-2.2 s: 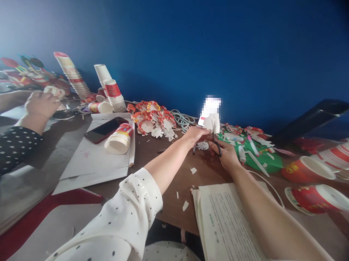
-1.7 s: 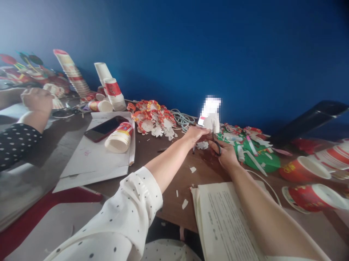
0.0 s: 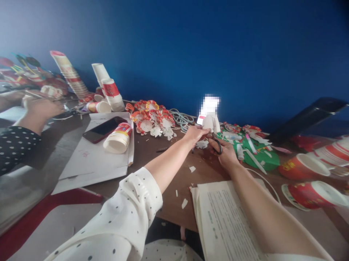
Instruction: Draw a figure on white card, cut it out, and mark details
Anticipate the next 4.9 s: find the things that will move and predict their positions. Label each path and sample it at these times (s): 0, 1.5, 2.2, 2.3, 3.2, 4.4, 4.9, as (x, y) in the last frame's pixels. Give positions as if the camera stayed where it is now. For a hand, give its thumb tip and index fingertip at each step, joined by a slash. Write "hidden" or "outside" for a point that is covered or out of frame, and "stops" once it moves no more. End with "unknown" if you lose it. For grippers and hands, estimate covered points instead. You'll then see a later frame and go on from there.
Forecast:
right hand: (208, 139)/(207, 141) (210, 139)/(209, 143) (210, 139)/(210, 145) (210, 139)/(211, 145) stops

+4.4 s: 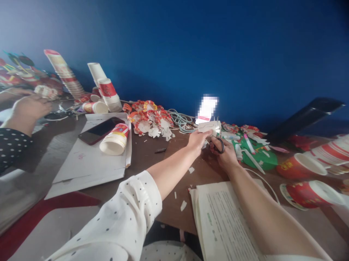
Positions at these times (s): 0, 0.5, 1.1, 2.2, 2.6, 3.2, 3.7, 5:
white card piece: (209, 127) (209, 126) (208, 126) (200, 125) (198, 118) (200, 119) (205, 121) (205, 121)
black-handled scissors: (215, 141) (215, 140) (214, 140) (218, 137) (213, 137) (208, 138) (210, 139) (211, 139)
left hand: (213, 130)/(211, 131) (213, 130)/(210, 131) (211, 130)/(208, 133) (207, 129)/(203, 129) (201, 124)/(198, 125) (205, 125)/(201, 124) (207, 127)/(204, 128) (206, 128)/(204, 129)
right hand: (211, 137)/(212, 145) (211, 137)/(212, 145) (209, 136)/(212, 146) (211, 135)/(211, 142) (207, 137)/(205, 140) (204, 140)/(200, 139) (205, 140)/(203, 141) (205, 138)/(210, 150)

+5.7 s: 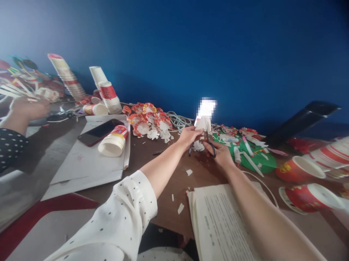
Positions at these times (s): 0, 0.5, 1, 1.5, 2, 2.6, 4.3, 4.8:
right hand: (202, 141)/(204, 149) (203, 141)/(201, 142) (202, 142)/(201, 143) (202, 142)/(201, 144) (203, 141)/(207, 151) (202, 141)/(205, 150) (201, 141)/(202, 147) (203, 140)/(206, 151)

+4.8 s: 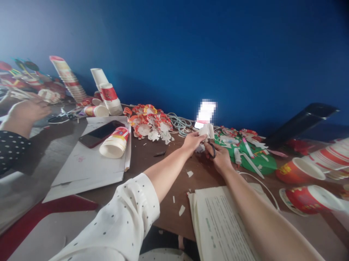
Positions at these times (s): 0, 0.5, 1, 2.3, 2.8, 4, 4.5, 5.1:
right hand: (204, 142)/(207, 152) (203, 142)/(207, 151) (204, 142)/(206, 151) (204, 142)/(204, 144) (204, 143)/(201, 144) (205, 143)/(203, 147) (204, 143)/(202, 146) (204, 143)/(205, 150)

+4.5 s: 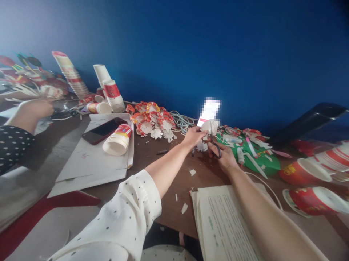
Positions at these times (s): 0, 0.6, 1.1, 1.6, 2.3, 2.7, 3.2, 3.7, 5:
right hand: (208, 142)/(205, 145) (208, 141)/(208, 149) (207, 142)/(210, 150) (207, 142)/(209, 150) (207, 143)/(209, 148) (207, 142)/(207, 147) (208, 142)/(209, 150) (207, 142)/(209, 149) (207, 141)/(210, 152)

